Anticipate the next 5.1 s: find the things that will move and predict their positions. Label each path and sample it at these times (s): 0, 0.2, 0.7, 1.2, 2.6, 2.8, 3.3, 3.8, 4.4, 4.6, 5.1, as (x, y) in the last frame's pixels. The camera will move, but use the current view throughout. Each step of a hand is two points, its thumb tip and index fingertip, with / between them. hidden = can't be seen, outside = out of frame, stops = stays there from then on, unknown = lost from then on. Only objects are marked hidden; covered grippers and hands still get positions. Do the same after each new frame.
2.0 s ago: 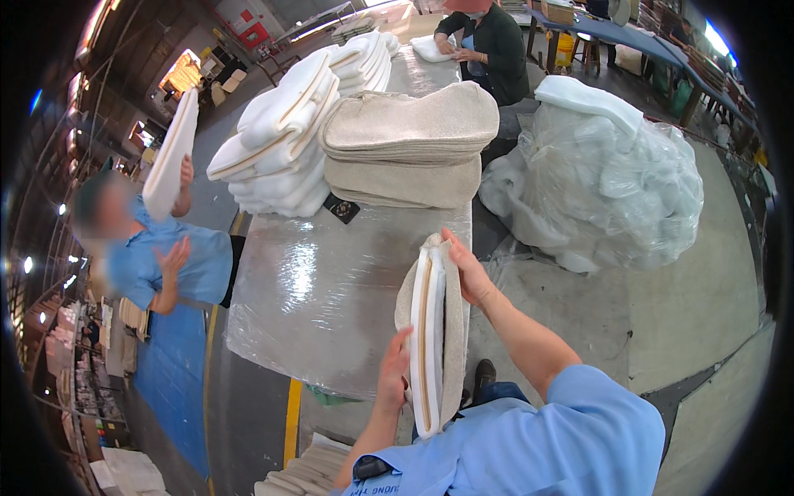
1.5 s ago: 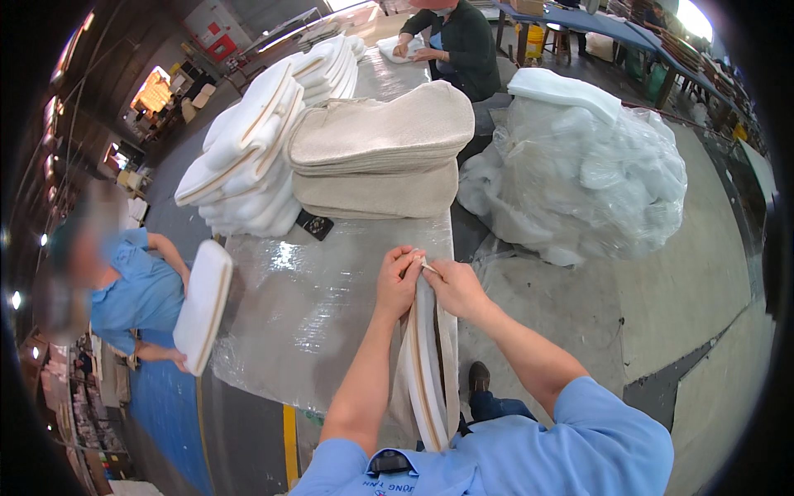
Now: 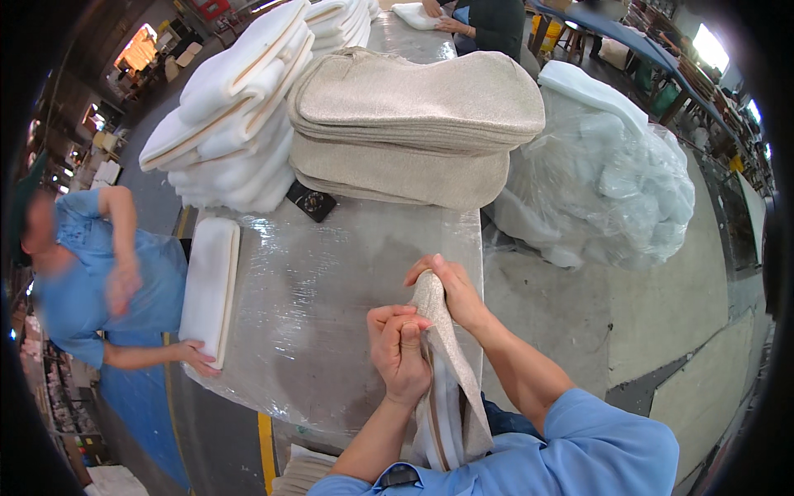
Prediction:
beige fabric-covered cushion with white padding: (444, 372) (443, 374) (428, 372) (399, 378) (416, 368) (406, 372) (396, 372) (393, 376) (407, 356) (405, 351) (377, 341)
left hand: (415, 323)/(426, 325) (415, 314)/(425, 319) (339, 417)/(349, 405) (287, 398)/(302, 372) (336, 317)/(341, 312) (322, 318)/(326, 327) (315, 312)/(314, 316) (315, 311)/(310, 311) (379, 313)/(401, 298) (371, 298)/(393, 287) (328, 280)/(361, 288)
right hand: (429, 260)/(412, 285) (419, 282)/(412, 279) (463, 251)/(463, 255) (521, 342)/(520, 338) (338, 291)/(334, 290) (343, 299)/(337, 296) (335, 300)/(326, 293) (325, 299)/(310, 306) (346, 319)/(337, 323) (350, 316)/(345, 318) (352, 326)/(351, 326)

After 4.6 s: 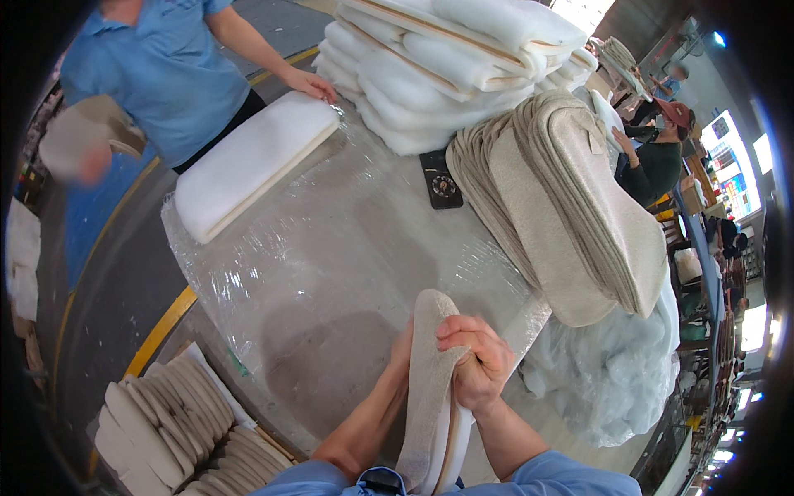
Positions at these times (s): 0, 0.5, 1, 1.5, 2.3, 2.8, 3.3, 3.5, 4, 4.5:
beige fabric-covered cushion with white padding: (435, 394) (443, 381) (432, 395) (460, 402) (457, 358) (441, 370) (451, 375) (447, 377) (452, 374) (454, 368)
left hand: (420, 312)/(441, 316) (418, 275)/(437, 307) (380, 266)/(414, 265) (437, 382)/(452, 390) (446, 271)/(459, 303) (451, 277)/(457, 299) (447, 330)/(439, 262) (447, 313)/(436, 274) (442, 285)/(445, 280) (439, 258)/(447, 262)
right hand: (447, 346)/(442, 344) (447, 359)/(445, 358) (437, 357)/(433, 353) (466, 448)/(478, 429) (462, 384)/(463, 372) (450, 356)/(438, 341) (461, 305)/(457, 278) (459, 292)/(454, 284) (466, 286)/(463, 281) (469, 265)/(466, 260)

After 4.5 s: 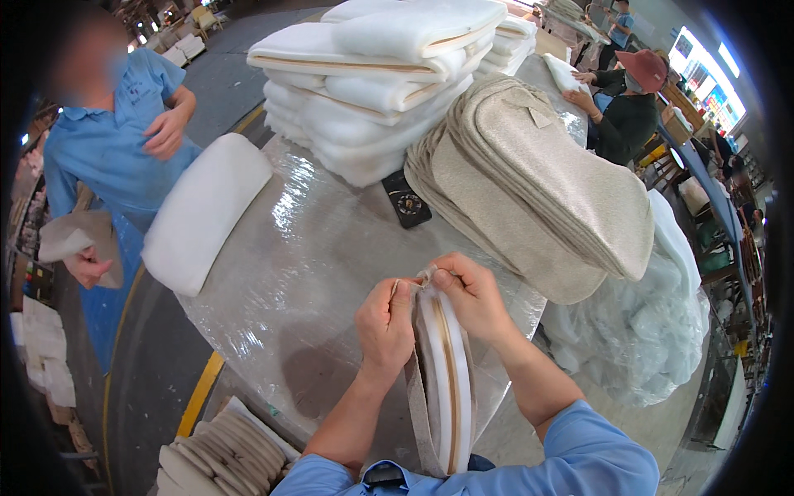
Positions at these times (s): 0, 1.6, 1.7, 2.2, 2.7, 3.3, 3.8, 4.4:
beige fabric-covered cushion with white padding: (440, 374) (436, 371) (437, 376) (445, 392) (458, 388) (463, 392) (446, 382) (451, 374)
small white tuft of padding: hidden (466, 217) (471, 252) (440, 278) hidden hidden hidden hidden
left hand: (402, 281)/(414, 282) (436, 253)/(447, 268) (445, 263)/(451, 268) (442, 285)/(446, 257) (297, 354)/(299, 351) (289, 394)/(289, 390) (377, 365)/(350, 322) (440, 302)/(434, 279)
right hand: (436, 279)/(432, 275) (476, 225)/(472, 225) (479, 255)/(475, 251) (460, 280)/(455, 269) (445, 302)/(446, 262) (449, 296)/(455, 256) (462, 294)/(484, 244) (463, 281)/(449, 240)

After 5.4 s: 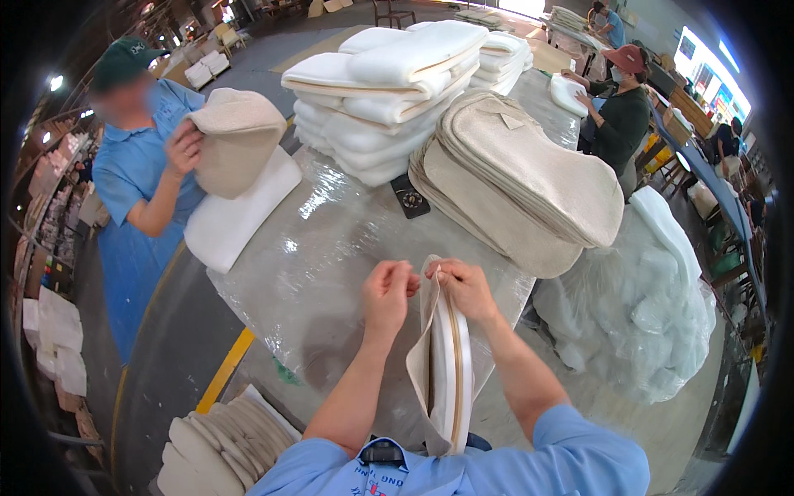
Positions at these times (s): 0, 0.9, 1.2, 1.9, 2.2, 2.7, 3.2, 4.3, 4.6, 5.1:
beige fabric-covered cushion with white padding: (443, 357) (439, 333) (438, 326) (437, 322) (430, 331) (431, 325) (440, 314) (429, 312) (422, 324) (406, 354)
left hand: (404, 267)/(410, 274) (412, 259)/(431, 275) (409, 249)/(426, 271) (409, 229)/(429, 243) (386, 219)/(401, 214) (410, 210)/(411, 201) (442, 295)/(420, 246) (412, 285)/(414, 276) (369, 232)/(397, 235) (395, 243)/(405, 254)
right hand: (432, 276)/(426, 272) (445, 297)/(441, 295) (441, 296)/(437, 295) (435, 284)/(425, 278) (445, 185)/(424, 178) (441, 215)/(420, 193) (440, 269)/(435, 237) (427, 274)/(427, 279) (421, 261)/(419, 266) (443, 322)/(435, 313)

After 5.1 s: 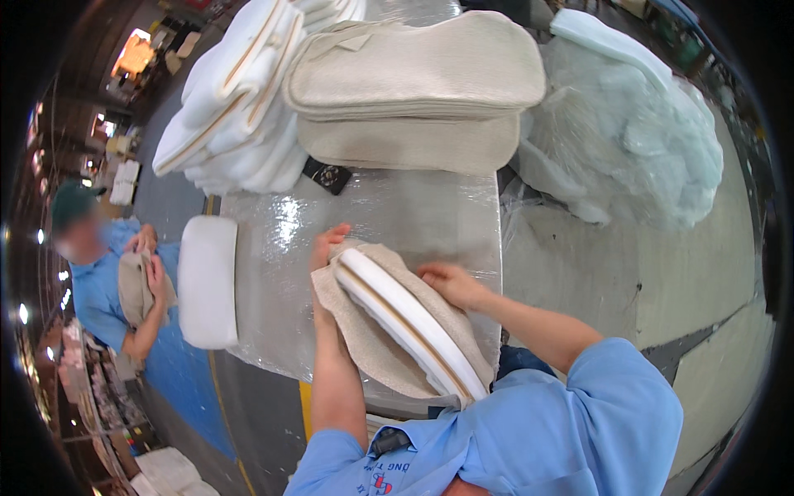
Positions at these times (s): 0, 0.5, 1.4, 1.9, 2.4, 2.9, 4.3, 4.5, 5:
beige fabric-covered cushion with white padding: (403, 325) (406, 350) (411, 355) (425, 342) (412, 352) (390, 359) (391, 338) (396, 337) (408, 336)
left hand: (323, 238)/(341, 238) (313, 316)/(329, 314) (324, 329)/(330, 323) (312, 300)/(313, 289) (357, 355)/(383, 325) (358, 358)/(347, 338) (420, 366)/(417, 358) (427, 365)/(426, 358) (375, 311)/(374, 300)
right hand: (423, 271)/(414, 266) (395, 359)/(376, 340) (432, 375)/(422, 356) (433, 376)/(438, 343) (405, 353)/(398, 317) (400, 362)/(393, 328) (433, 367)/(425, 360) (417, 358)/(401, 342) (407, 347)/(387, 328)

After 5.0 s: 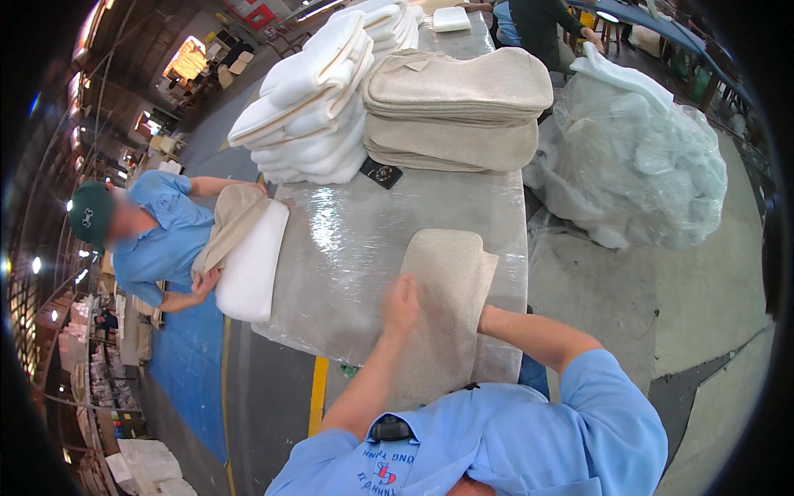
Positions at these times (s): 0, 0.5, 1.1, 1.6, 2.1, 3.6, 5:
left hand: (414, 284)/(413, 276) (408, 267)/(405, 252) (409, 253)/(406, 253) (421, 249)/(417, 229) (436, 274)/(435, 248) unknown
right hand: (437, 331)/(420, 312) (441, 328)/(427, 308) (432, 322)/(418, 302) (453, 329)/(438, 310) (448, 329)/(435, 306) (455, 325)/(438, 309) (444, 336)/(428, 314)

